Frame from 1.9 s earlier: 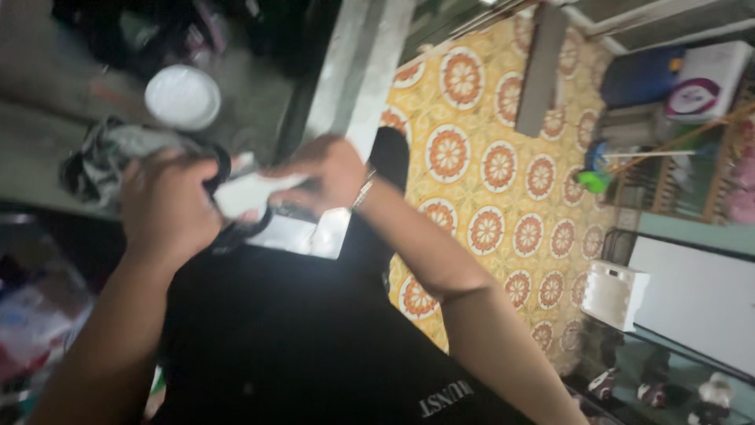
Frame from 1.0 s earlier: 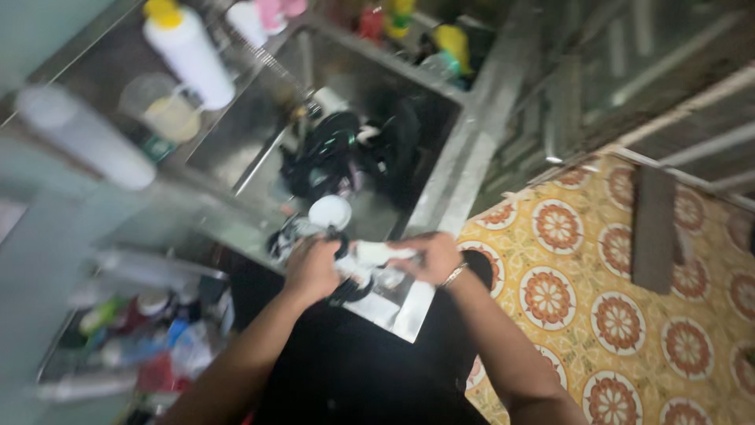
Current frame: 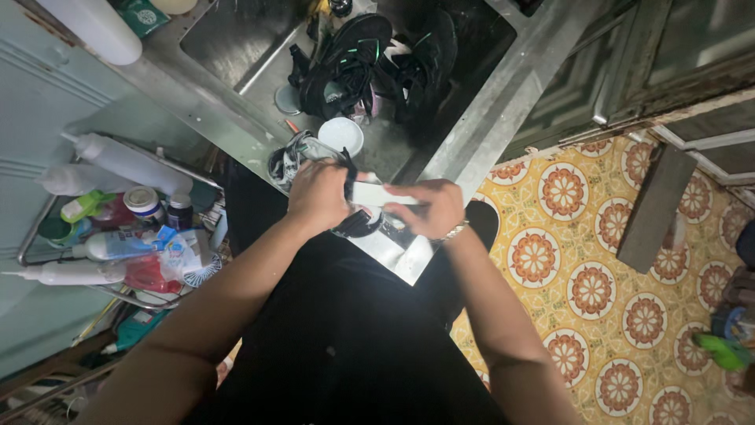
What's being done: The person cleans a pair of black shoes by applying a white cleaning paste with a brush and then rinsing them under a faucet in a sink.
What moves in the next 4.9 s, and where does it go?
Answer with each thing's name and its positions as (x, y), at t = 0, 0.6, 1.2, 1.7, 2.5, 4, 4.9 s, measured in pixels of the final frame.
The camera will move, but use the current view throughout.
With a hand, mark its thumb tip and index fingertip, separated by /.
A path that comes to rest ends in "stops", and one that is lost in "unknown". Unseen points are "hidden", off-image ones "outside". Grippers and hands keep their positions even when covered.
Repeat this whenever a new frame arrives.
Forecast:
black and grey strapped sandal: (324, 185) (324, 191) (339, 176) (374, 160) (355, 161) (369, 203) (382, 195)
white scrub brush: (385, 196) (393, 196) (413, 181) (458, 173) (452, 191) (404, 208) (406, 198)
left hand: (363, 202)/(356, 179) (362, 214)/(347, 192) (366, 237)/(355, 203) (375, 203)/(365, 207) (366, 203)/(355, 172) (341, 201)/(366, 169) (350, 195)/(373, 162)
right hand: (389, 211)/(391, 191) (394, 209)/(399, 190) (386, 218)/(400, 213) (408, 191)/(425, 178) (446, 204)/(449, 200) (413, 216)/(410, 204) (412, 205)/(415, 201)

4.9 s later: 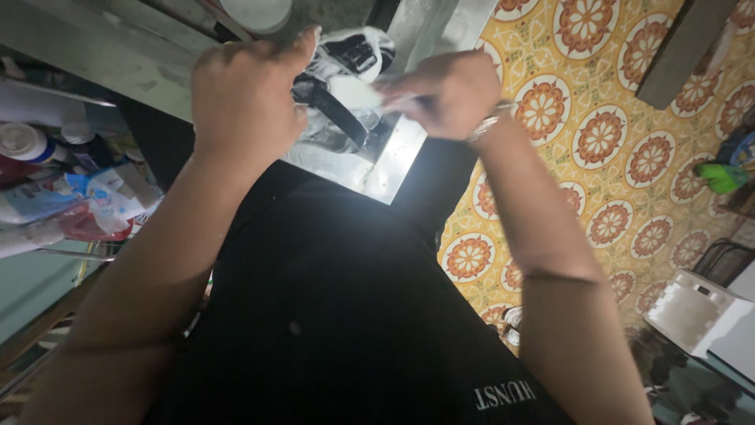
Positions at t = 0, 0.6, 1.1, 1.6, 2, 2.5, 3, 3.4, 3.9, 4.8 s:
black and grey strapped sandal: (334, 94) (327, 85) (328, 82) (323, 75) (323, 76) (198, 27) (216, 50) (288, 78) (338, 106) (328, 89)
white scrub brush: (372, 96) (378, 84) (367, 82) (356, 100) (398, 77) (409, 23) (391, 50) (376, 74) (405, 107) (381, 90)
left hand: (286, 101)/(307, 39) (287, 94)/(305, 27) (287, 85)/(308, 23) (289, 68)/(308, 16) (289, 65)/(306, 20) (188, 65)/outside (192, 92)/(156, 3) (268, 113)/(240, 14) (296, 136)/(310, 55) (292, 81)/(308, 31)
right hand: (383, 105)/(387, 97) (393, 100)/(384, 81) (383, 93)/(376, 79) (382, 110)/(385, 96) (402, 103)/(396, 76) (421, 56)/(427, 24) (307, 27)/(303, 7) (405, 93)/(389, 60) (431, 124)/(417, 93) (392, 97)/(394, 85)

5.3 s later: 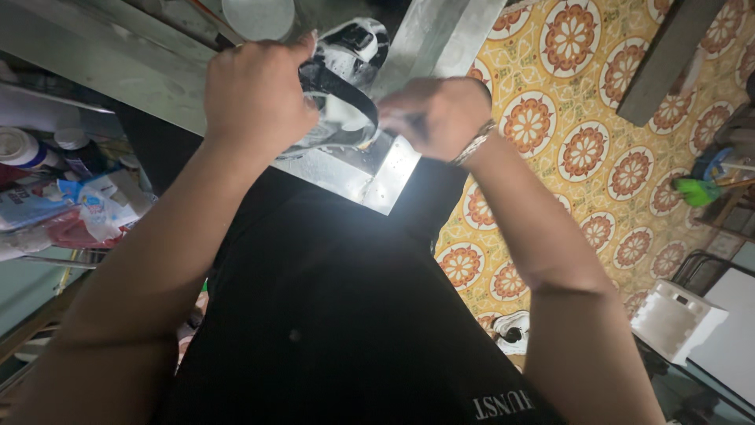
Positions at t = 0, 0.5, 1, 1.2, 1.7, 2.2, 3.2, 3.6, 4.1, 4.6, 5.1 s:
white scrub brush: (363, 114) (374, 108) (377, 99) (374, 103) (360, 122) (394, 75) (379, 102) (392, 97) (378, 95) (369, 113) (385, 90)
right hand: (388, 132)/(389, 118) (395, 123)/(386, 120) (382, 126)/(387, 110) (391, 126)/(390, 114) (415, 116)/(391, 112) (402, 100)/(398, 82) (387, 117)/(385, 96) (403, 120)/(399, 99) (387, 110)/(388, 91) (379, 127)/(381, 112) (393, 109)/(394, 91)

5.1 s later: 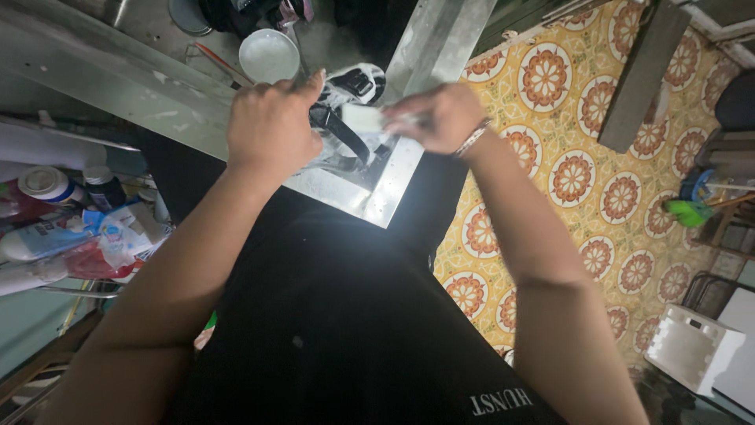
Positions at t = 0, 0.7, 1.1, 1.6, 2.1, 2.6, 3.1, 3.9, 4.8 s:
black and grey strapped sandal: (337, 120) (337, 119) (339, 119) (336, 117) (235, 52) (166, 55) (177, 54) (191, 51) outside
white scrub brush: (377, 119) (371, 131) (351, 149) (380, 118) (617, 133) hidden hidden (383, 57) outside
left hand: (305, 128)/(321, 74) (302, 124)/(319, 72) (302, 125)/(318, 72) (299, 123)/(317, 71) (248, 83)/(234, 51) (165, 78)/(194, 71) (174, 69)/(203, 61) (182, 61)/(200, 38) outside
right hand: (385, 135)/(386, 120) (380, 137)/(384, 131) (371, 162)/(372, 147) (389, 129)/(394, 116) (599, 166)/(552, 160) outside/(727, 220) outside/(739, 191) (348, 81)/(359, 49) outside

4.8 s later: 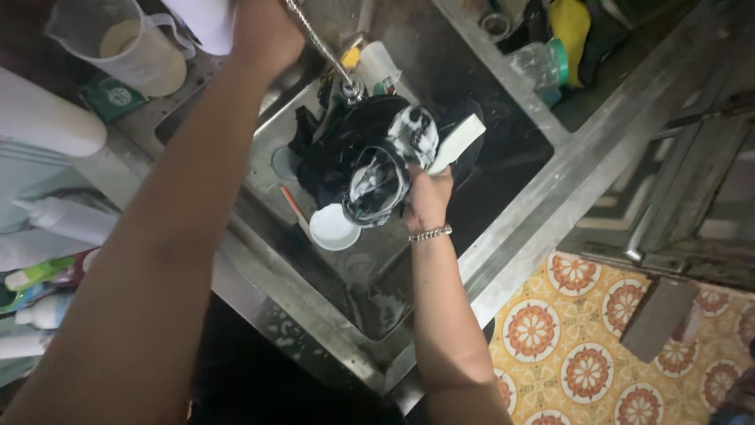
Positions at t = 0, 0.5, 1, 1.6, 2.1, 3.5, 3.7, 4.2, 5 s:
black and grey strapped sandal: (389, 168) (388, 168) (388, 173) (410, 163) (426, 160) (368, 251) (310, 283) (294, 284) (354, 323)
white scrub brush: (454, 145) (456, 151) (450, 139) (476, 138) (489, 122) (338, 161) (356, 180) (369, 229) (395, 327)
flexible metal faucet sprayer: (352, 90) (378, 108) (396, 96) (399, 110) (370, 123) hidden hidden hidden hidden
left hand: (285, 26)/(274, 2) (357, 98)/(373, 81) (382, 107)/(384, 71) (379, 107)/(386, 83) (360, 123)/(365, 105) (341, 263)/(331, 206) (287, 325)/(275, 290) (288, 325)/(269, 315) (378, 360)/(358, 350)
right hand: (409, 164)/(421, 148) (400, 162)/(417, 145) (395, 170)/(413, 149) (423, 164)/(439, 144) (436, 154)/(436, 142) (360, 207)/(343, 201) (347, 213)/(359, 204) (358, 232)/(368, 213) (399, 357)/(408, 326)

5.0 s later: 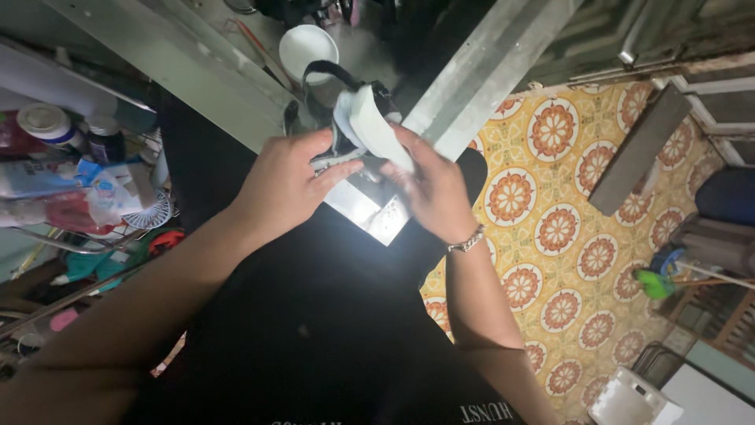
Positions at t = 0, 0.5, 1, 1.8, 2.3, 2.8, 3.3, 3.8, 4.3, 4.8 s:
black and grey strapped sandal: (328, 124) (334, 118) (341, 106) (341, 112) (342, 117) (345, 118) (350, 121) (368, 132) (381, 101) (364, 100)
white scrub brush: (377, 130) (377, 151) (350, 157) (389, 130) (378, 137) (384, 140) (444, 123) (424, 95) (441, 146) (422, 156)
left hand: (359, 164)/(336, 159) (345, 173)/(344, 140) (348, 165)/(342, 142) (344, 165)/(327, 159) (346, 168)/(325, 159) (343, 184)/(344, 155) (321, 167)/(323, 143) (313, 100)/(344, 111) (389, 110)/(382, 69) (381, 133)/(364, 89)
right hand: (383, 168)/(393, 123) (380, 169)/(382, 132) (365, 179)/(365, 158) (397, 150)/(400, 125) (386, 156)/(390, 130) (389, 168)/(398, 138) (442, 137)/(455, 114) (427, 176)/(387, 123) (352, 187)/(375, 140) (340, 178)/(363, 145)

